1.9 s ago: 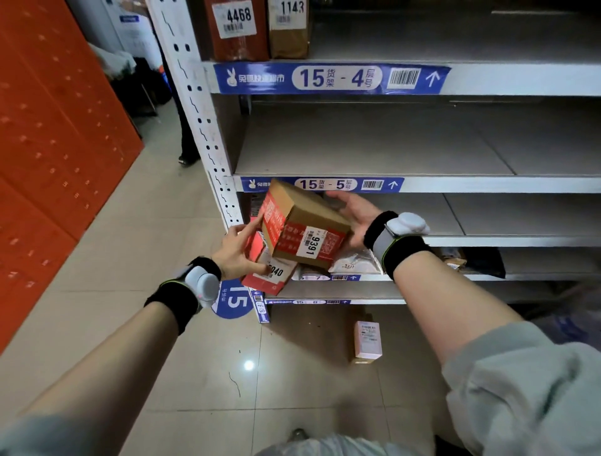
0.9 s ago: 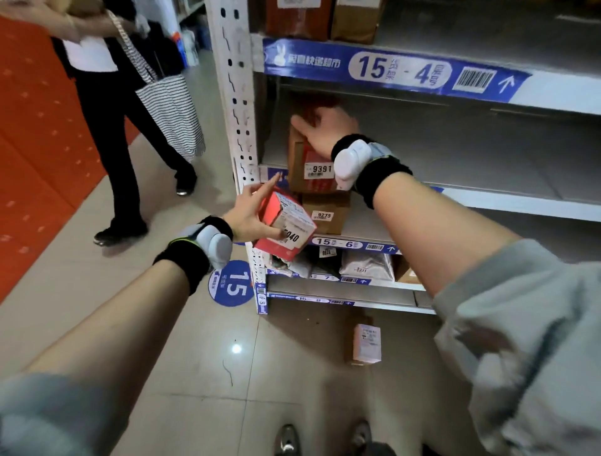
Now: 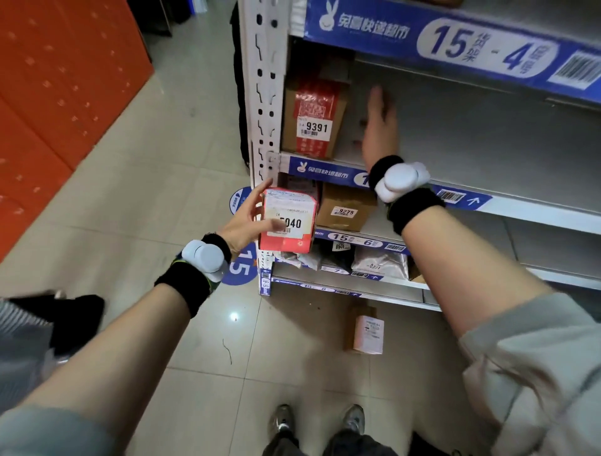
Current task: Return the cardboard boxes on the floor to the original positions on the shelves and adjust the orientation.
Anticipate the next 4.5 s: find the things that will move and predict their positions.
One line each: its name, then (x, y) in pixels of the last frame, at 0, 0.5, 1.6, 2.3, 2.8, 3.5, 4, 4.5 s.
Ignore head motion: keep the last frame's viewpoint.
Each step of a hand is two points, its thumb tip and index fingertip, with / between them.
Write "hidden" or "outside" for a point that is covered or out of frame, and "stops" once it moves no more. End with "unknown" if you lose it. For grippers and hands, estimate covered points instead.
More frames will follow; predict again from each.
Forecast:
small red and white box, label 5040: (288, 220) (382, 235) outside outside outside hidden hidden hidden
left hand: (286, 229)/(279, 183) (357, 216)/(338, 191) outside outside outside (452, 271)/(464, 268) (380, 356)/(382, 359) (372, 332)/(368, 328)
right hand: (370, 91)/(368, 94) (389, 178)/(359, 189) outside outside outside (480, 237)/(486, 241) (382, 360)/(382, 360) (378, 321)/(383, 322)

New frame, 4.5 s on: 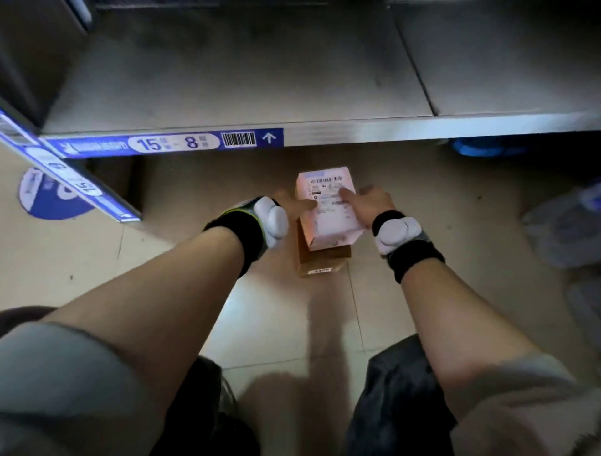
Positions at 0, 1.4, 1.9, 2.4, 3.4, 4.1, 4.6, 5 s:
pink box: (329, 207) (224, 207) (243, 222) hidden hidden hidden hidden hidden
plain brown cardboard box, label 4486: (322, 258) (281, 244) (307, 277) hidden hidden hidden hidden hidden
left hand: (319, 201)/(312, 200) (251, 180)/(229, 162) (280, 207)/(237, 166) unknown
right hand: (338, 188)/(354, 197) (287, 207)/(294, 230) (302, 223)/(321, 256) unknown

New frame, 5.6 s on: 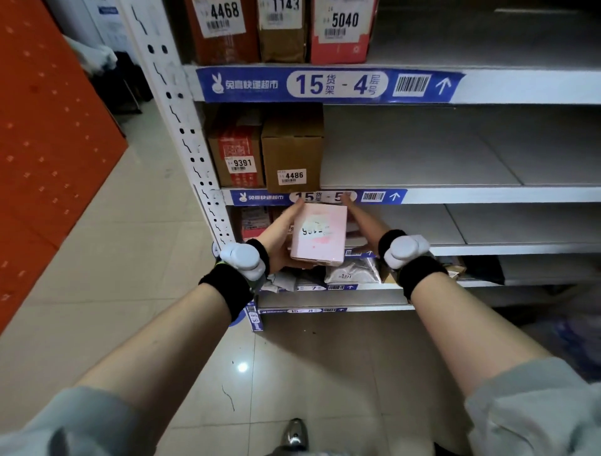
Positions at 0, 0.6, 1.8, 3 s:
pink box: (319, 232) (387, 246) (342, 155) (339, 156)
left hand: (305, 198)/(321, 220) (379, 238)/(377, 204) (256, 162)/(261, 114) (265, 163)/(266, 110)
right hand: (339, 190)/(332, 211) (398, 205)/(380, 215) (360, 123)/(357, 132) (335, 146)/(356, 128)

